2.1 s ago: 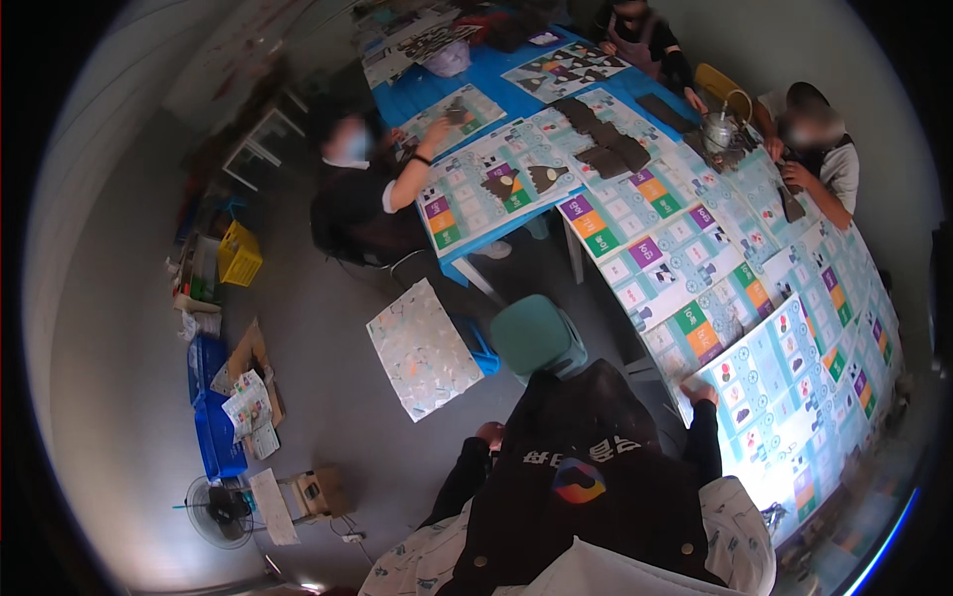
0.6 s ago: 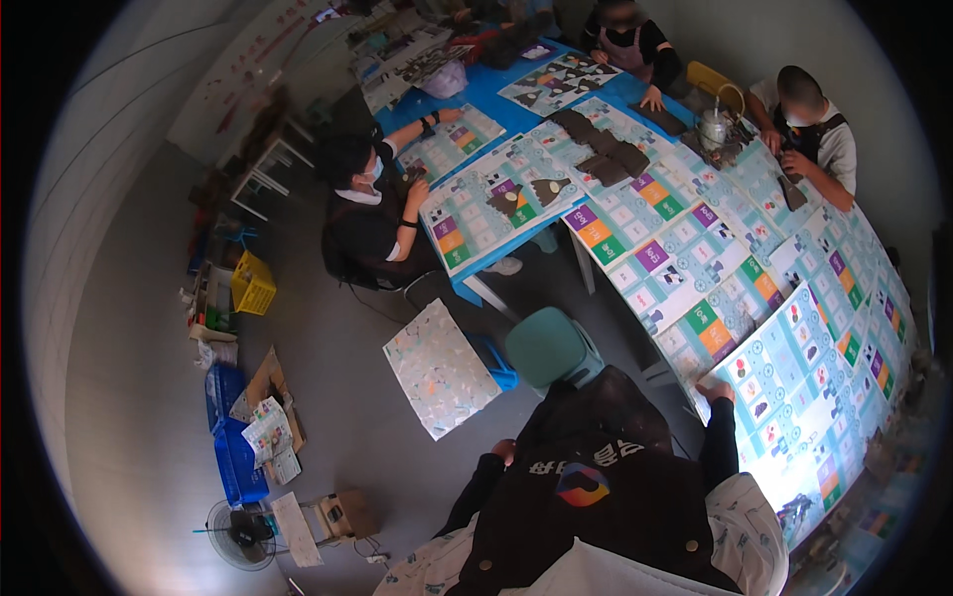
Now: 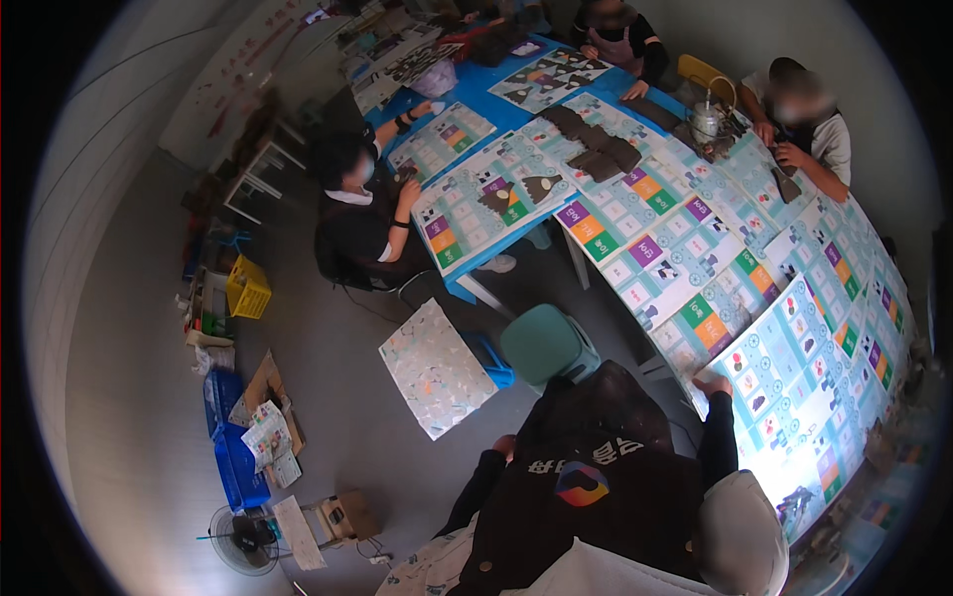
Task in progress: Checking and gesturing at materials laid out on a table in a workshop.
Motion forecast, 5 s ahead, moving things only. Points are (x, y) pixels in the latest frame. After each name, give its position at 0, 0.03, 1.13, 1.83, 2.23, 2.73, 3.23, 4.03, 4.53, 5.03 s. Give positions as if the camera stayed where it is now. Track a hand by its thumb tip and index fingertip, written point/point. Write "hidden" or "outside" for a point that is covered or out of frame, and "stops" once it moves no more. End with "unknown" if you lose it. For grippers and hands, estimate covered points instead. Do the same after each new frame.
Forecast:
left hand: (521, 441)/(519, 442) (521, 441)/(519, 441) (527, 446)/(523, 442) (522, 442)/(522, 439) (522, 438)/(522, 439) (485, 377)/(475, 360) (503, 409)/(492, 411) (517, 428)/(518, 432) (518, 437)/(520, 441) (518, 438)/(522, 438)

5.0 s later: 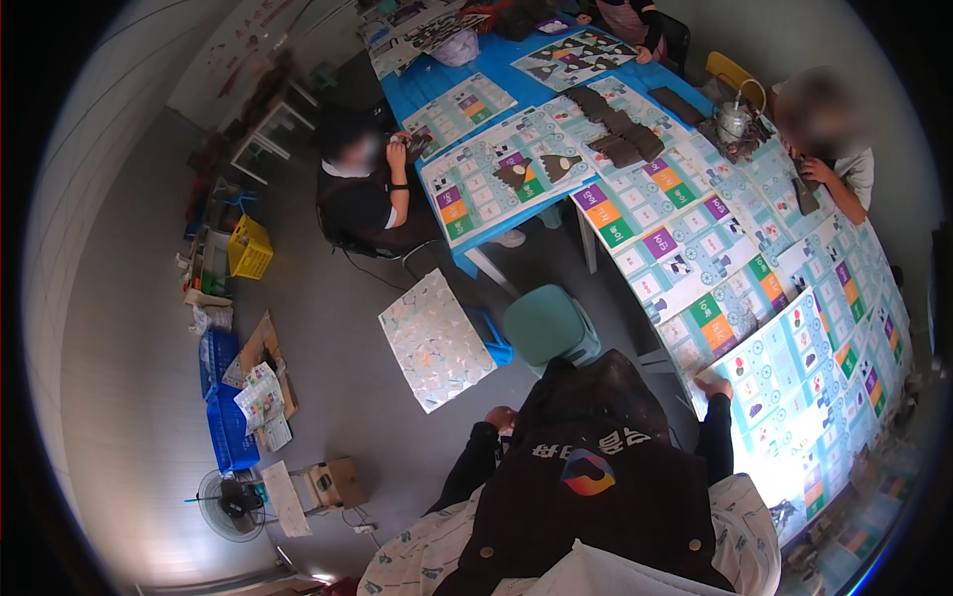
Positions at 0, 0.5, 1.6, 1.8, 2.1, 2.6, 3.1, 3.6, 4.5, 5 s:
left hand: (514, 419)/(518, 420) (513, 424)/(518, 423) (513, 429)/(516, 425) (513, 428)/(516, 424) (514, 426)/(518, 422) (514, 424)/(516, 422) (518, 427)/(519, 422) (516, 403)/(518, 406) (504, 442)/(505, 444) (506, 420)/(508, 426)

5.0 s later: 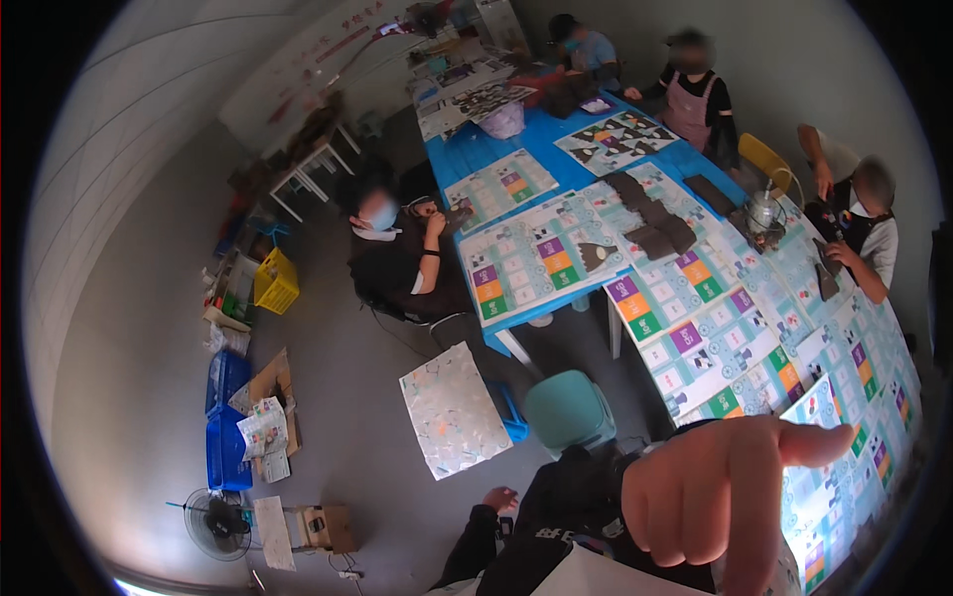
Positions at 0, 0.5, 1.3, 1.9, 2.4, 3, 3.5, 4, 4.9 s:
left hand: (516, 491)/(518, 497) (517, 491)/(519, 495) (521, 477)/(525, 476) (514, 523)/(513, 524) (525, 484)/(526, 484) (525, 492)/(525, 497) (527, 502)/(528, 508) (532, 500)/(530, 499) (527, 493)/(528, 495)
right hand: (856, 439)/outside (680, 432)/(687, 432) (628, 358)/(591, 349) (709, 397)/(620, 410) (661, 417)/(665, 412) (716, 456)/(730, 467) (717, 453)/(729, 465) (721, 458)/(737, 459) (713, 457)/(726, 464)

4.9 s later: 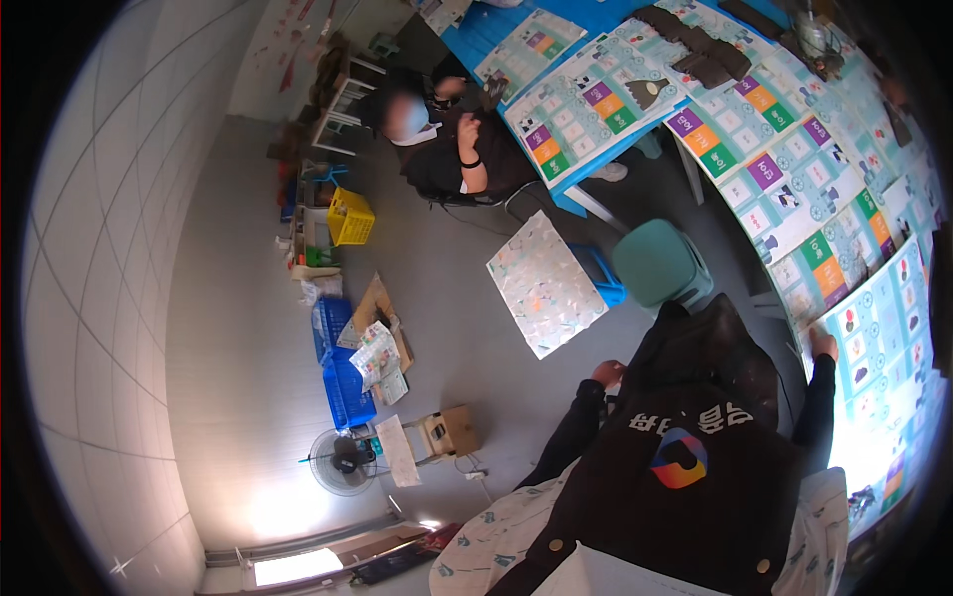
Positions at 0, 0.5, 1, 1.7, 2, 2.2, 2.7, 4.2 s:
left hand: (625, 367)/(627, 369) (624, 369)/(622, 375) (622, 369)/(625, 374) (565, 343)/(581, 311) (550, 330)/(578, 292) (511, 329)/(548, 296) (577, 325)/(590, 317) (602, 368)/(608, 367)

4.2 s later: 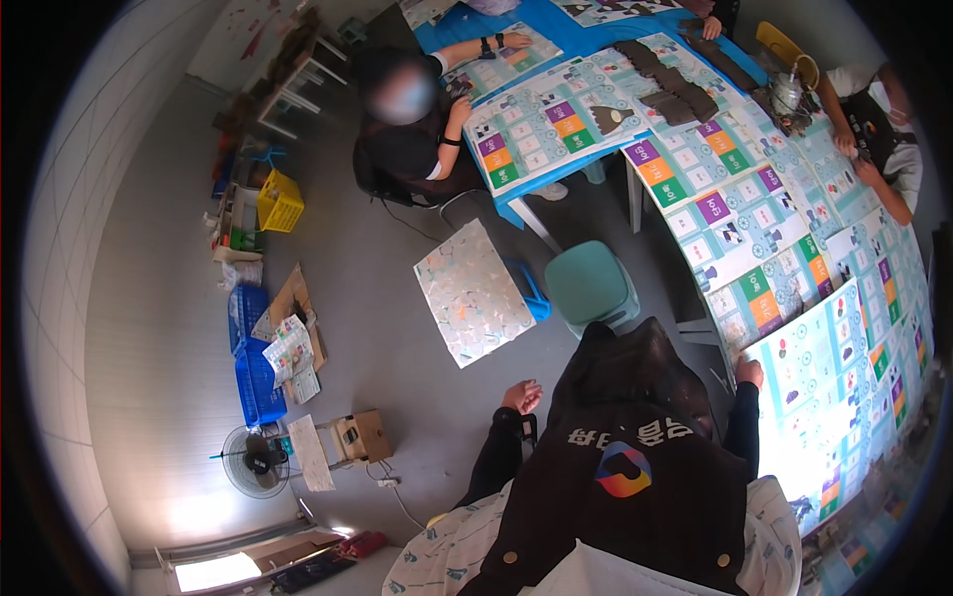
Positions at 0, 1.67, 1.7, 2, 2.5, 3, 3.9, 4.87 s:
left hand: (529, 381)/(535, 381) (570, 312)/(591, 279) (560, 325)/(597, 284) (664, 285)/(669, 249) (644, 321)/(652, 271) (533, 272)/(557, 264) (543, 406)/(547, 412) (541, 384)/(546, 386)
right hand: (741, 356)/(749, 367) (703, 324)/(697, 301) (698, 328)/(688, 317) (677, 341)/(695, 259) (679, 264)/(694, 172) (617, 258)/(605, 229) (743, 355)/(759, 367) (741, 356)/(755, 367)

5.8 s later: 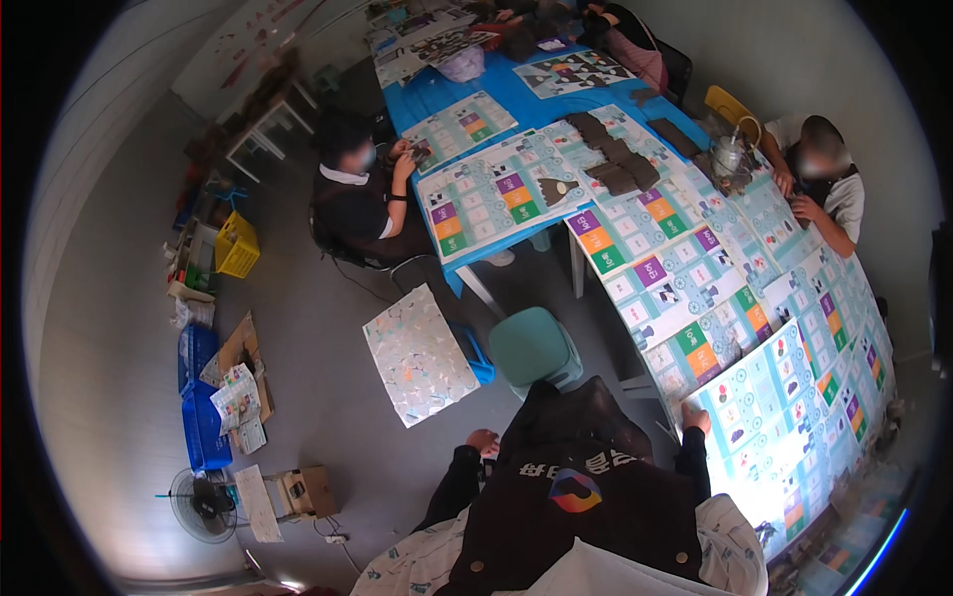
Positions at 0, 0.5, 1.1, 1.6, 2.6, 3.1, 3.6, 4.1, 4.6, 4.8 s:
left hand: (497, 438)/(498, 439) (498, 440)/(500, 442) (497, 442)/(500, 443) (514, 362)/(514, 353) (594, 355)/(598, 340) (531, 439)/(550, 429) (498, 470)/(497, 476) (503, 419)/(506, 420) (493, 443)/(497, 442) (491, 444)/(494, 442)
right hand: (683, 404)/(698, 416) (683, 404)/(698, 416) (682, 401)/(696, 413) (718, 275)/(794, 249) (554, 365)/(562, 299) (573, 312)/(578, 293) (674, 402)/(686, 404) (686, 411)/(696, 426) stops

